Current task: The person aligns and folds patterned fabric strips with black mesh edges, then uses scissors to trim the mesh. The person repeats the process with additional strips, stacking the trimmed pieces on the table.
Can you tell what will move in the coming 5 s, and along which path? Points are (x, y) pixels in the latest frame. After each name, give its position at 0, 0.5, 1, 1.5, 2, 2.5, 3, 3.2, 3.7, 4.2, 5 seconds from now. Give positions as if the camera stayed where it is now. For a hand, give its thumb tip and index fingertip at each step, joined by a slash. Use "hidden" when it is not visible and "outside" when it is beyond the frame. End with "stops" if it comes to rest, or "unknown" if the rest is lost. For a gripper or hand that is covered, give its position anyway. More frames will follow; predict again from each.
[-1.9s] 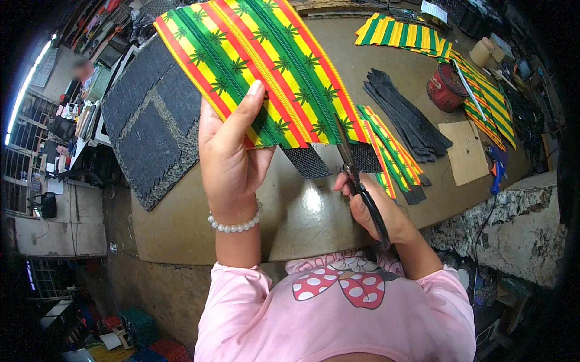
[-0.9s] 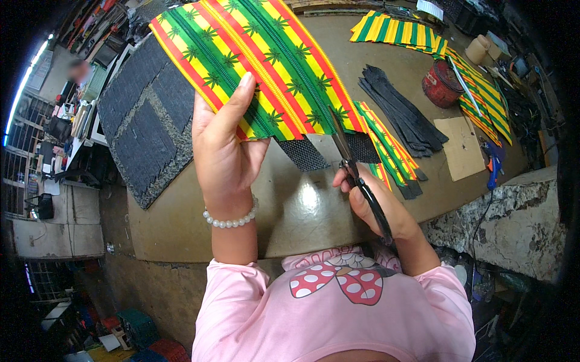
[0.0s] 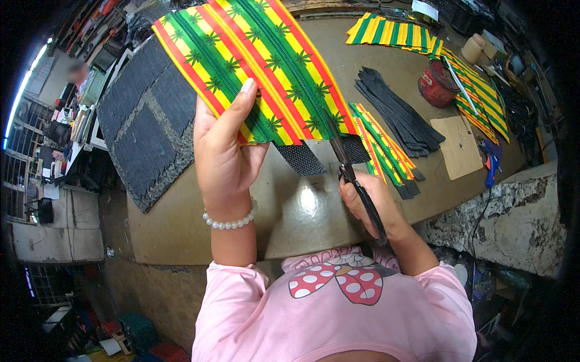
black-handled scissors: (348, 174) (346, 174) (344, 176) (333, 188) (324, 196) stops
leaf-patterned fabric panel with black mesh: (255, 74) (258, 71) (258, 69) (194, 102) (311, 193) (295, 219) (300, 211) (289, 199) (283, 196) (280, 211) (280, 208)
narrow leaf-patterned strip: hidden hidden hidden hidden hidden hidden hidden hidden (253, 182) (247, 200) (242, 273)
left hand: (240, 86)/(235, 56) (243, 90)/(239, 55) (241, 91)/(236, 56) (162, 134)/(165, 98) (316, 279)/(326, 250) (267, 176)/(268, 174) (247, 168)/(254, 167) (235, 168)/(246, 155) (250, 177)/(258, 183) (264, 207)/(254, 207) (258, 268)/(257, 264)
right hand: (334, 187)/(345, 198) (334, 189)/(343, 193) (332, 194)/(340, 194) (322, 207)/(328, 168) (293, 172)/(302, 149) (288, 195)/(284, 182) (277, 174)/(276, 168) (279, 155)/(278, 151) (275, 153)/(272, 147) (276, 216)/(263, 194) (280, 225)/(264, 206)

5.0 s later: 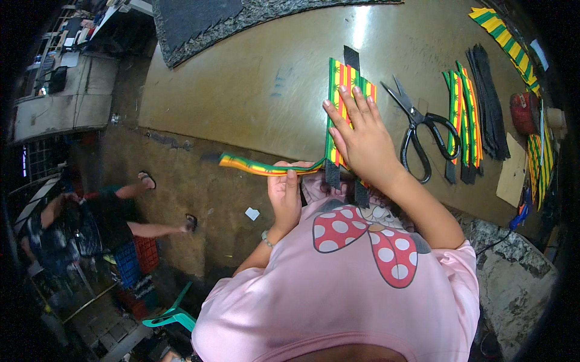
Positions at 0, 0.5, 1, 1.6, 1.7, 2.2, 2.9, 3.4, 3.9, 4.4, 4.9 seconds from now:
black-handled scissors: (417, 119) (417, 119) (417, 119) (417, 119) (417, 119) (417, 119) (417, 119) (417, 119) (417, 120) (444, 132) (429, 157)
leaf-patterned fabric panel with black mesh: (346, 113) (365, 102) (354, 115) (386, 117) (390, 122) (409, 148) (417, 108) (395, 81) (319, 10) (359, 2) outside
narrow leaf-patterned strip: (265, 168) (304, 99) (481, 183) hidden hidden hidden hidden hidden hidden hidden hidden
left hand: (287, 170)/(286, 164) (338, 154)/(331, 143) (349, 107)/(323, 79) (360, 105)/(344, 72) (363, 98)/(353, 72) (382, 109)/(376, 96) (379, 133)/(355, 76) (306, 138)/(350, 66) (348, 35)/(336, 26) (399, 52)/(370, 8) (410, 47)/(372, 7)
right hand: (334, 132)/(328, 102) (347, 153)/(348, 121) (513, 171)/(504, 162) (379, 72)/(374, 78) (382, 81)/(377, 86) (397, 109)/(397, 104) (440, 71)/(428, 65) (461, 92)/(452, 87) (411, 148)/(432, 128) (431, 155)/(445, 139) (415, 208)/(407, 163)

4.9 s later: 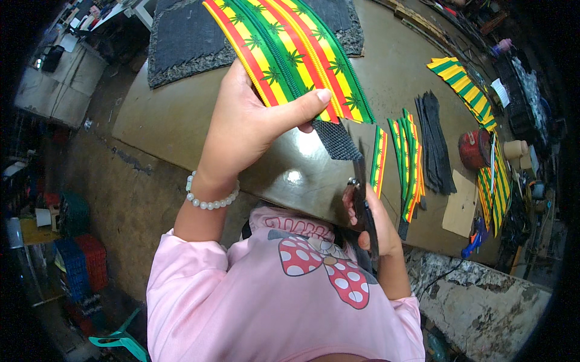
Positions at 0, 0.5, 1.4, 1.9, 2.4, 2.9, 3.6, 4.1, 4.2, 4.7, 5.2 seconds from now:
black-handled scissors: (361, 190) (358, 189) (359, 201) (356, 218) (351, 223) (346, 226) (344, 225) (343, 220) (350, 222) (350, 213) (363, 213)
leaf-patterned fabric panel with black mesh: (292, 54) (312, 65) (321, 74) (318, 88) (319, 97) (305, 92) (308, 100) (309, 101) (311, 102) (298, 102) (305, 102)
left hand: (332, 93)/(312, 62) (347, 116)/(327, 77) (355, 130)/(335, 79) (353, 148)/(334, 92) (351, 160)/(338, 107) (342, 171)/(335, 123) (334, 167)/(322, 121) (337, 161)/(324, 116) (337, 163)/(325, 122) (335, 153)/(318, 122) (329, 160)/(318, 129)
right hand: (348, 235)/(344, 198) (348, 231)/(343, 193) (335, 231)/(343, 206) (328, 252)/(334, 206) (320, 256)/(334, 225) (319, 259)/(322, 221) (327, 257)/(314, 225) (323, 256)/(333, 235) (336, 253)/(340, 237) (329, 253)/(336, 231) (385, 231)/(340, 250)

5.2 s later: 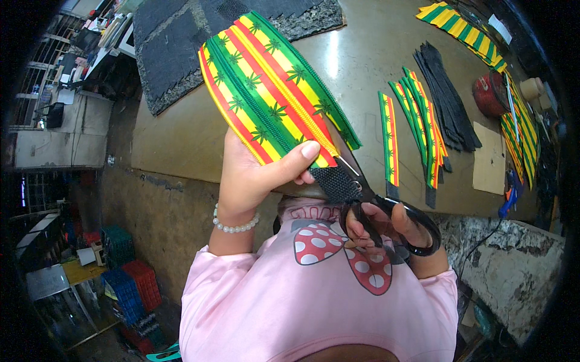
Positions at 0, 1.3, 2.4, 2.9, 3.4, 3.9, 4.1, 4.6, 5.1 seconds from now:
black-handled scissors: (368, 193) (352, 187) (340, 211) (330, 218) (328, 223) (318, 215) (314, 208) (317, 210) (318, 111)
leaf-patterned fabric panel with black mesh: (274, 93) (276, 73) (269, 93) (272, 101) (268, 112) (251, 108) (248, 109) (251, 108) (206, 103)
left hand: (313, 145)/(299, 115) (267, 107)/(266, 84) (277, 147)/(270, 118) (268, 156)/(263, 128) (265, 165)/(258, 132) (247, 152)/(243, 128) (247, 154)/(243, 127) (242, 153)/(238, 122) (218, 144)/(197, 110)
right hand: (394, 209)/(357, 233) (341, 236)/(331, 190) (320, 251)/(318, 229) (323, 274)/(326, 240) (328, 272)/(333, 245) (318, 266)/(306, 227) (306, 260)/(315, 232) (305, 258)/(318, 232) (317, 144)/(327, 110)

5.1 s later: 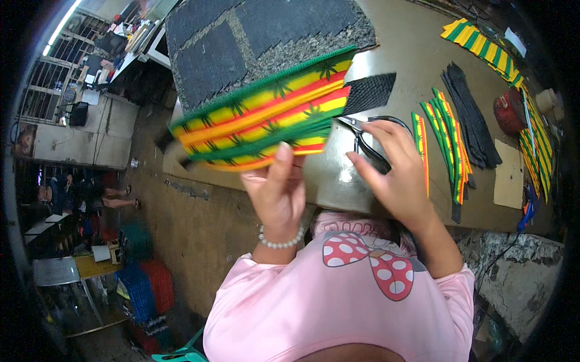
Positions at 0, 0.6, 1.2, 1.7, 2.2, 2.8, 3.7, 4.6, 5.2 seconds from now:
leaf-patterned fabric panel with black mesh: (265, 116) (372, 134) (375, 151) (363, 227) (306, 204) (328, 129) (393, 154) (397, 86) (409, 87)
narrow leaf-patterned strip: hidden hidden hidden (394, 141) (423, 133) (450, 139) (453, 143) stops
narrow leaf-patterned strip: hidden hidden hidden hidden hidden hidden hidden (430, 169) (412, 182)
left hand: (276, 156)/(254, 122) (367, 146)/(330, 85) (377, 142)/(377, 130) (355, 234)/(369, 226) (351, 204)/(350, 190) (352, 129)/(344, 109) (393, 149)/(393, 139) (386, 35)/(373, 23) (414, 107)/(411, 85)
right hand: (359, 161)/(370, 129) (398, 129)/(394, 114) (393, 114)/(380, 113) (392, 106)/(385, 113) (460, 93)/(449, 93) (459, 99)/(460, 101) (399, 124)/(395, 126) (456, 198)/(461, 190) (424, 223)/(426, 209)

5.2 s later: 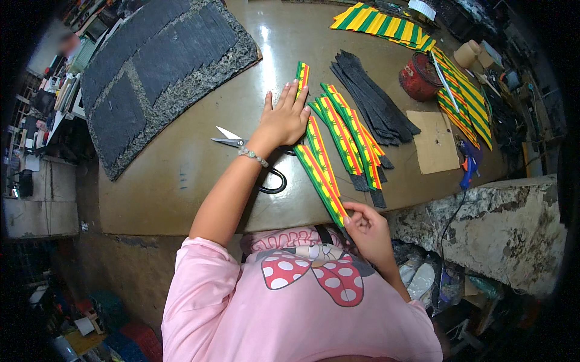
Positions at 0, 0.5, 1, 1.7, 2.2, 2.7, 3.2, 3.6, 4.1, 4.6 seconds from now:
black-handled scissors: (254, 154) (254, 154) (254, 154) (254, 154) (254, 154) (253, 149) (193, 157) (151, 183) stops
leaf-patterned fabric panel with black mesh: (300, 91) (283, 82) hidden hidden hidden hidden hidden hidden hidden hidden
narrow leaf-patterned strip: (321, 184) (341, 140) hidden hidden hidden hidden hidden hidden hidden hidden
bundle of leaf-patterned strips: (349, 136) (349, 136) (325, 131) (325, 127) (293, 30) (276, 26) stops
yellow and green striped fabric sheet: (374, 23) (374, 23) (374, 23) (374, 23) (374, 23) (374, 19) outside (264, 176) (286, 157) (286, 141)
left hand: (307, 109)/(303, 87) (278, 95)/(281, 79) (313, 188)/(325, 161) (228, 138)/(236, 127) (234, 146)/(241, 132) (259, 161)/(257, 136) (196, 157)/(189, 146) (190, 166)/(183, 151) (284, 156)/(278, 120) (276, 207)/(274, 178)
right hand: (346, 218)/(345, 204) (349, 162)/(359, 149) (321, 168)/(349, 127) (328, 163)/(345, 126) (292, 2)/(323, 8) (348, 18)/(359, 20) unknown

